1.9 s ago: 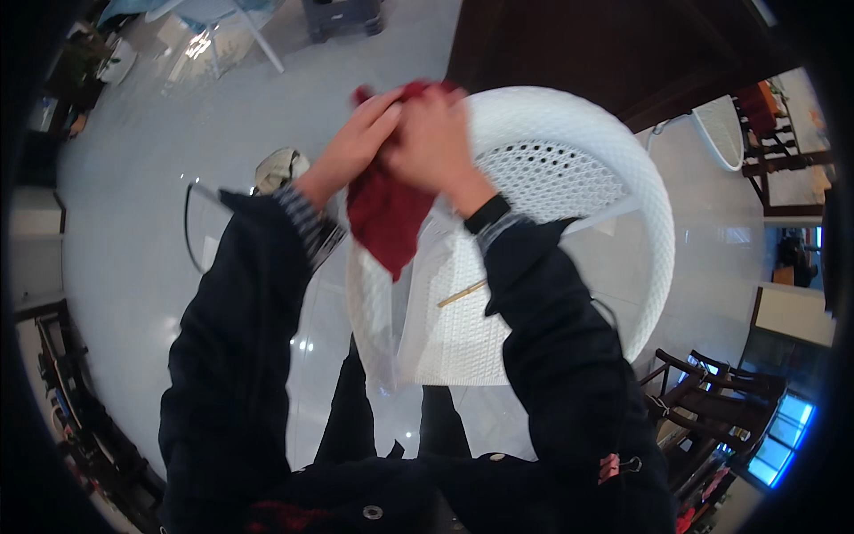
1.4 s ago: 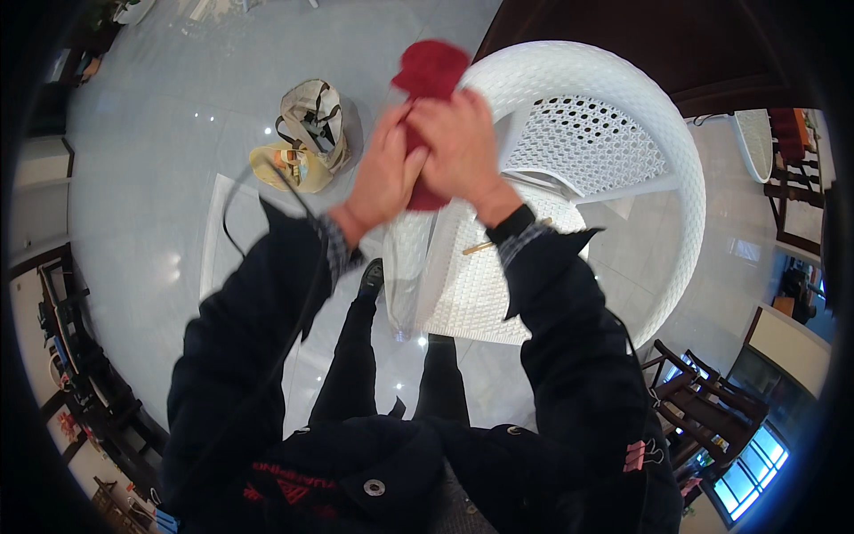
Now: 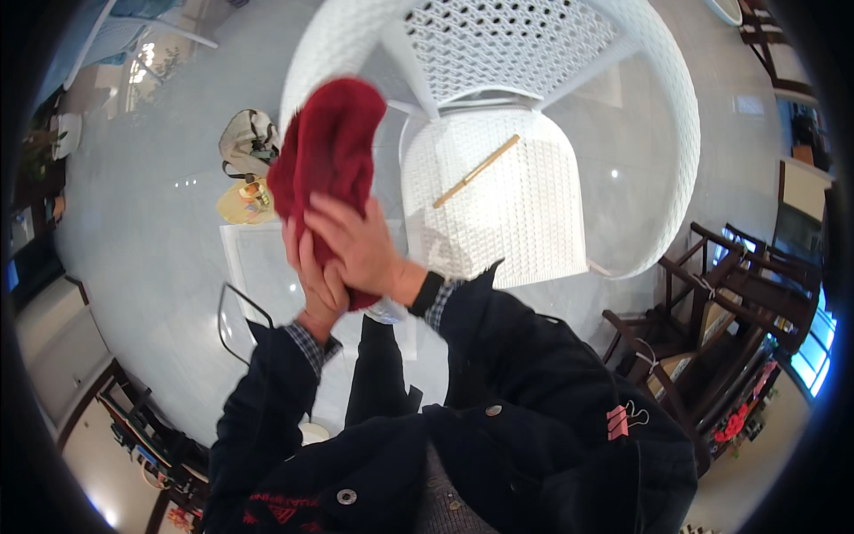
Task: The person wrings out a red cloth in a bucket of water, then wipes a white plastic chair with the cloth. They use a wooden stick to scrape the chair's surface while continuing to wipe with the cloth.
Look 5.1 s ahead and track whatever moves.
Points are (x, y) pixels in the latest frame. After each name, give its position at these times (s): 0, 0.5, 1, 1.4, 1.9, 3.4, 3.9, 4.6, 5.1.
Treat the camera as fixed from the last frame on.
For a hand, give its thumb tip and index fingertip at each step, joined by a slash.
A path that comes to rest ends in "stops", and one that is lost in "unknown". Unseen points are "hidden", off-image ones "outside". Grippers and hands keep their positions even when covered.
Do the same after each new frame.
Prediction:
red cloth: (328, 167) (434, 285) (519, 221) (522, 188) (518, 213) (456, 256) (539, 256) (490, 270) (452, 246)
left hand: (334, 261)/(308, 226) (429, 316)/(419, 290) (513, 268)/(519, 244) (537, 202)/(542, 183) (522, 222)/(536, 205) (442, 274)/(446, 250) (551, 267)/(558, 254) (515, 259)/(510, 249) (455, 251)/(445, 239)
right hand: (332, 253)/(315, 215) (445, 307)/(445, 276) (523, 249)/(533, 229) (544, 188)/(559, 173) (548, 210)/(553, 197) (467, 262)/(478, 240) (574, 255)/(581, 241) (535, 254)/(534, 242) (465, 242)/(464, 229)

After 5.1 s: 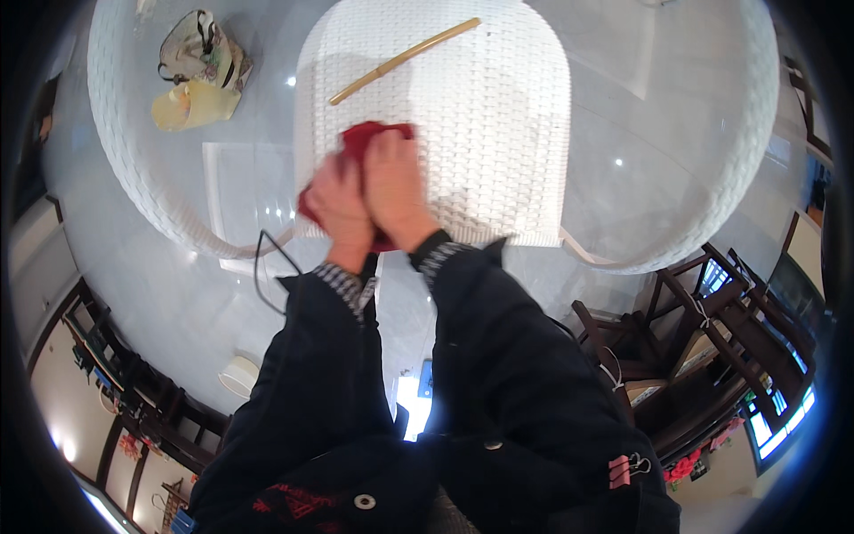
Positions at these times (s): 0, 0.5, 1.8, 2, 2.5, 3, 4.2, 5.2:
red cloth: (360, 167) (445, 173) (408, 175) (392, 175) (381, 161) (431, 72) (400, 125) (401, 124)
wooden stick: (403, 57) (403, 57) (403, 57) (403, 59) (441, 148) (539, 73) (573, 86) (559, 91)
left hand: (365, 175)/(353, 156) (512, 168)/(523, 139) (412, 192)/(424, 159) (414, 206)/(414, 167) (432, 157)/(425, 119) (459, 65)/(443, 18) (393, 128)/(376, 96) (400, 127)/(383, 97)
right hand: (380, 163)/(383, 146) (550, 161)/(561, 137) (480, 118)/(483, 108) (418, 63)/(410, 51) (433, 158)/(444, 142) (513, 84)/(533, 88) (552, 48)/(544, 38) (557, 55)/(532, 54)

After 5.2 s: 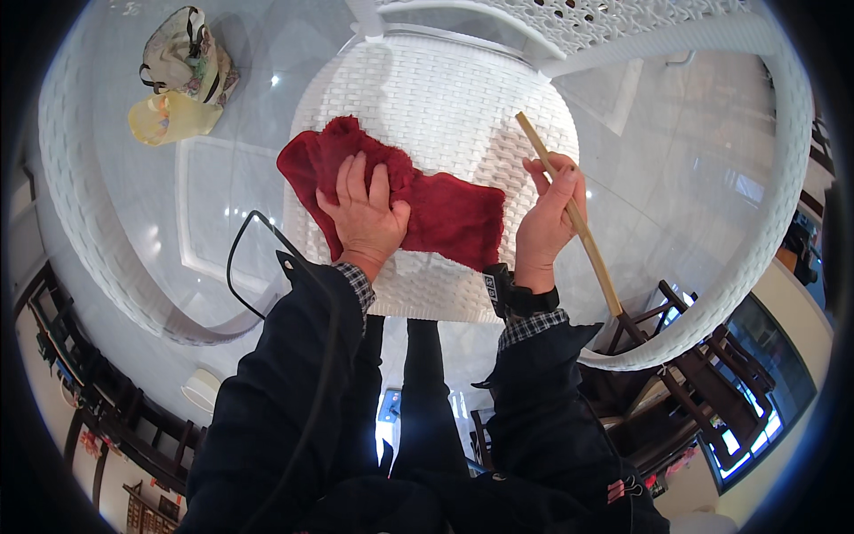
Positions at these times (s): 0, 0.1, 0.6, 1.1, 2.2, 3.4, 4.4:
red cloth: (398, 198) (397, 198) (398, 197) (395, 199) (441, 142) (391, 138) (461, 100)
wooden stick: (571, 207) (571, 209) (548, 205) (614, 235) (552, 231) (541, 232) (553, 234)
left hand: (397, 199)/(382, 166) (396, 198)/(382, 166) (391, 198)/(378, 164) (389, 195)/(375, 163) (484, 110)/(466, 65) (363, 97)/(337, 68) (446, 44)/(424, 33)
right hand: (578, 169)/(551, 156) (573, 170)/(548, 157) (559, 165)/(573, 153) (629, 218)/(605, 184) (542, 236)/(559, 226) (534, 234)/(555, 227) (547, 236)/(557, 225)

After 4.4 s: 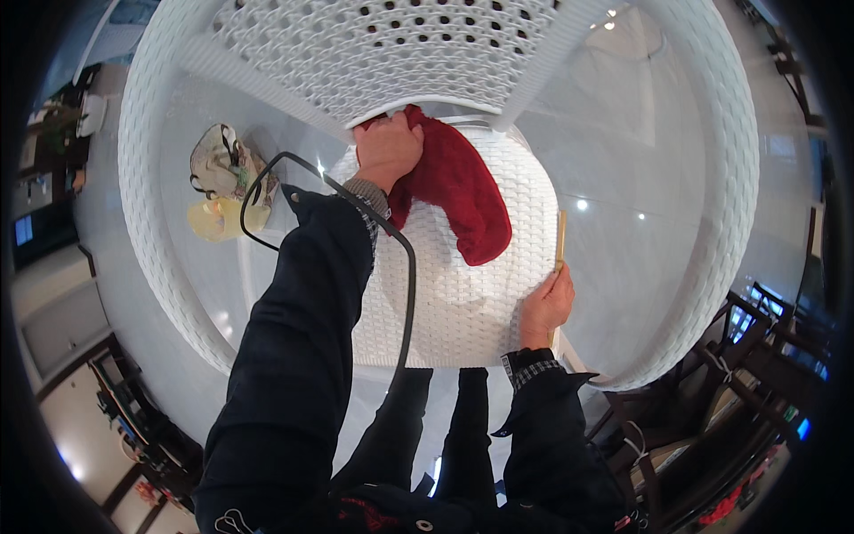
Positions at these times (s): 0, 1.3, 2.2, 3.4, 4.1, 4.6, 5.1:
red cloth: (447, 174) (441, 217) (418, 195) (455, 287) (471, 237) (384, 312) (439, 284)
wooden stick: (559, 271) (553, 272) (554, 271) (459, 301) (537, 242) (396, 327) (542, 305)
left hand: (419, 130)/(401, 125) (458, 208)/(426, 179) (384, 208)/(372, 179) (447, 311)/(451, 292) (515, 254)/(518, 232) (384, 330)/(375, 313) (429, 284)/(419, 263)
right hand: (554, 275)/(564, 262) (547, 272)/(558, 259) (550, 272)/(559, 260) (455, 299)/(472, 301) (526, 242)/(543, 253) (392, 325)/(403, 323) (522, 284)/(523, 282)

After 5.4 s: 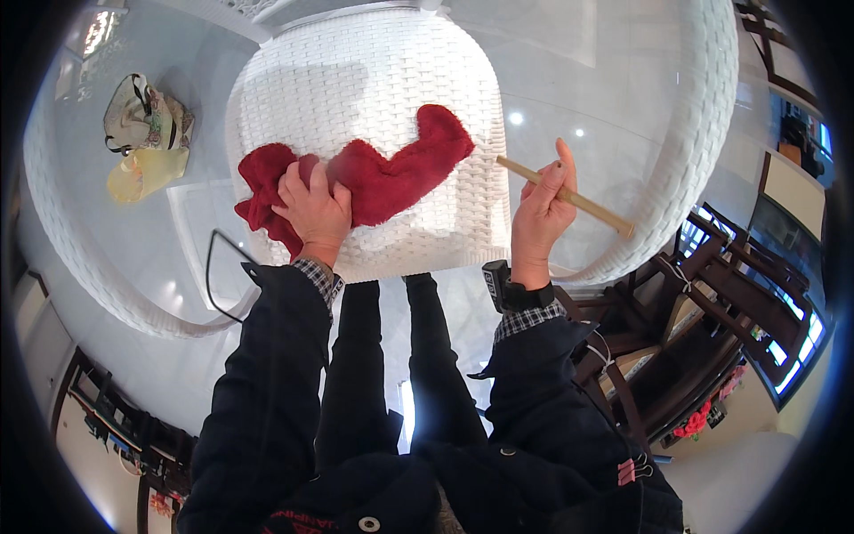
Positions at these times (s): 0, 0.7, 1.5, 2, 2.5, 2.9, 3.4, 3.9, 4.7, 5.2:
wooden stick: (563, 194) (521, 206) (533, 222) (510, 217) (479, 221) (471, 221) (410, 168) (410, 197) (440, 184) (471, 160)
right hand: (553, 164)/(543, 151) (509, 171)/(507, 172) (531, 184)/(508, 201) (502, 174)/(498, 192) (459, 191)/(466, 205) (454, 183)/(468, 208) (411, 157)/(414, 170) (407, 170)/(414, 191) (440, 154)/(447, 178) (460, 136)/(466, 161)

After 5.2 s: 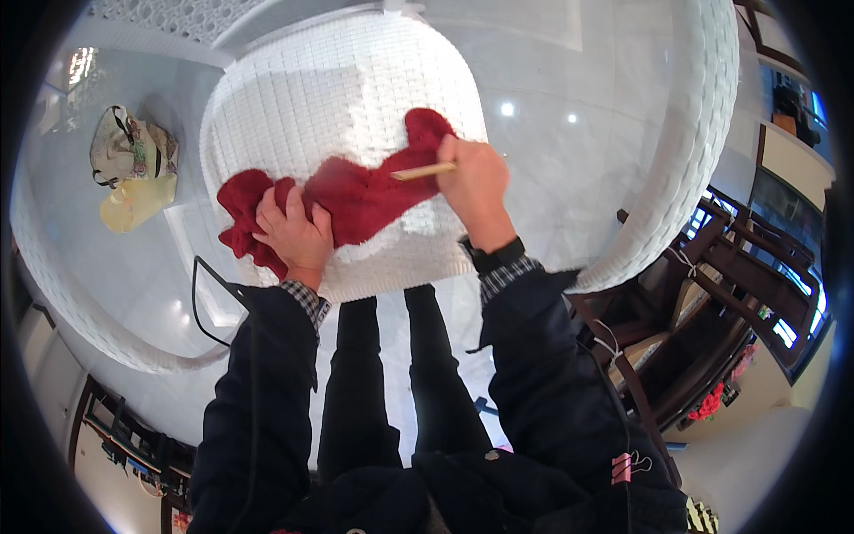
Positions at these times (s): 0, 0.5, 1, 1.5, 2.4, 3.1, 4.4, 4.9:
red cloth: (344, 196) (344, 195) (342, 196) (350, 173) (354, 175) (350, 172) (341, 150) (345, 148)
wooden stick: (451, 167) (446, 174) (386, 247) (390, 223) (367, 119) (384, 172) (363, 130) (387, 107)
left hand: (316, 205)/(298, 186) (317, 204)/(301, 186) (317, 206)/(303, 187) (334, 177)/(317, 157) (339, 179)/(321, 156) (340, 177)/(323, 156) (356, 162)/(338, 139) (357, 168)/(342, 141)
right hand: (438, 142)/(446, 169) (434, 146)/(443, 173) (363, 222)/(384, 241) (370, 190)/(389, 212) (358, 93)/(379, 117) (373, 126)/(392, 154) (343, 109)/(361, 126) (347, 99)/(366, 113)

